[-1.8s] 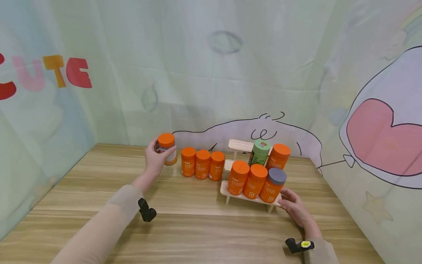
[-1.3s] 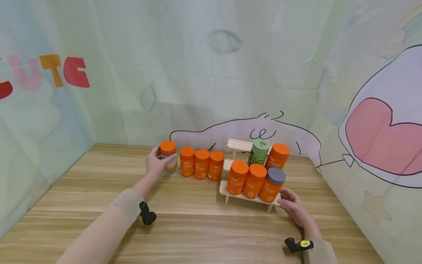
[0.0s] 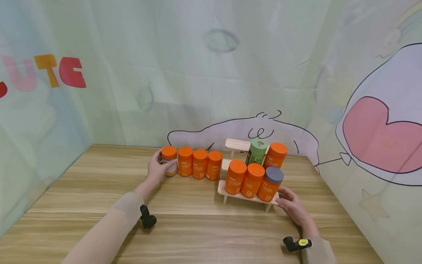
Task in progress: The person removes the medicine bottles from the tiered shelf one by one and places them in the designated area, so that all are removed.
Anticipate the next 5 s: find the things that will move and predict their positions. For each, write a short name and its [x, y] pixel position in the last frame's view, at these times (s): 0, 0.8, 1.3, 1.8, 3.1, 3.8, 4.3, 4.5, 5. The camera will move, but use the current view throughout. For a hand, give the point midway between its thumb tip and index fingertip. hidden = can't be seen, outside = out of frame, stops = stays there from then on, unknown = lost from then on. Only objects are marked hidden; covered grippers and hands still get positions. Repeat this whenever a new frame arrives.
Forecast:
green bottle: [256, 153] [256, 153] [256, 153] [256, 153] [256, 153] [256, 151] [253, 150] [252, 149] [239, 141]
left hand: [164, 152] [153, 144] [173, 138] [209, 139] [254, 146] [252, 147] [249, 143] [248, 142] [235, 131]

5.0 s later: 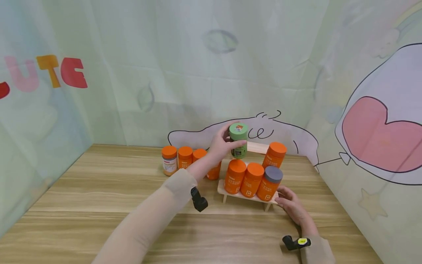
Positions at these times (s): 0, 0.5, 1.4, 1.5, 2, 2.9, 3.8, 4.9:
green bottle: [239, 141] [216, 142] [211, 167] [211, 168] [212, 174] [212, 178] [217, 171] [217, 171]
left hand: [234, 131] [211, 132] [207, 157] [207, 159] [208, 165] [208, 169] [203, 162] [243, 137]

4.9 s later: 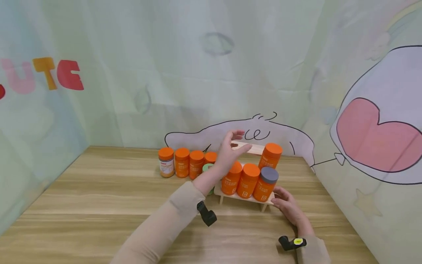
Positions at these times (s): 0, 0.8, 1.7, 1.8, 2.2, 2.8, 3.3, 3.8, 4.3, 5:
orange bottle: [270, 157] [270, 157] [270, 156] [270, 156] [267, 154] [254, 141] [233, 135] [209, 140] [193, 157] [193, 172]
left hand: [239, 138] [263, 148] [264, 152] [264, 151] [261, 147] [247, 131] [226, 124] [202, 129] [186, 145] [187, 162]

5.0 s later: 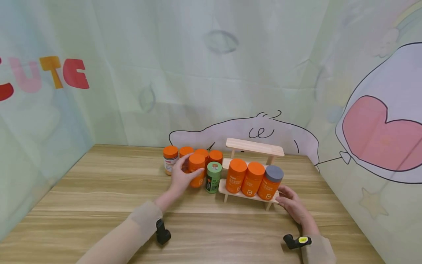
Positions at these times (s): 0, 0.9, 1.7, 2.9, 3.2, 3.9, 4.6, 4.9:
left hand: [191, 160] [192, 165] [192, 163] [226, 160] [229, 164] [232, 168] [231, 167] [229, 164]

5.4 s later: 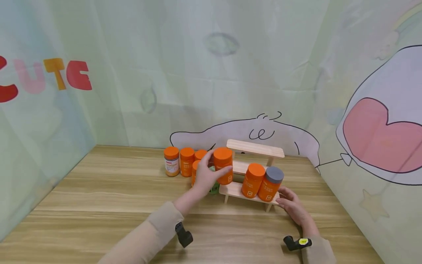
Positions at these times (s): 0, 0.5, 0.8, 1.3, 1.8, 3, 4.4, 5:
orange bottle: [223, 166] [206, 159] [193, 156] [178, 159] [180, 167] [184, 173] stops
left hand: [218, 157] [201, 150] [189, 147] [173, 151] [174, 158] [179, 163] [220, 160] [244, 171]

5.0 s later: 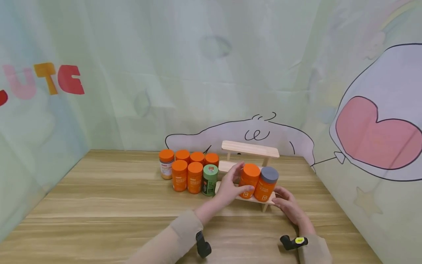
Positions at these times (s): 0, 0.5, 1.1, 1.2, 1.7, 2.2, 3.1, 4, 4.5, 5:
orange bottle: [249, 181] [248, 181] [245, 180] [244, 179] [228, 176] [209, 181] [203, 189] stops
left hand: [240, 172] [242, 172] [239, 170] [237, 169] [222, 166] [203, 172] [197, 180] [197, 182] [197, 183] [187, 173]

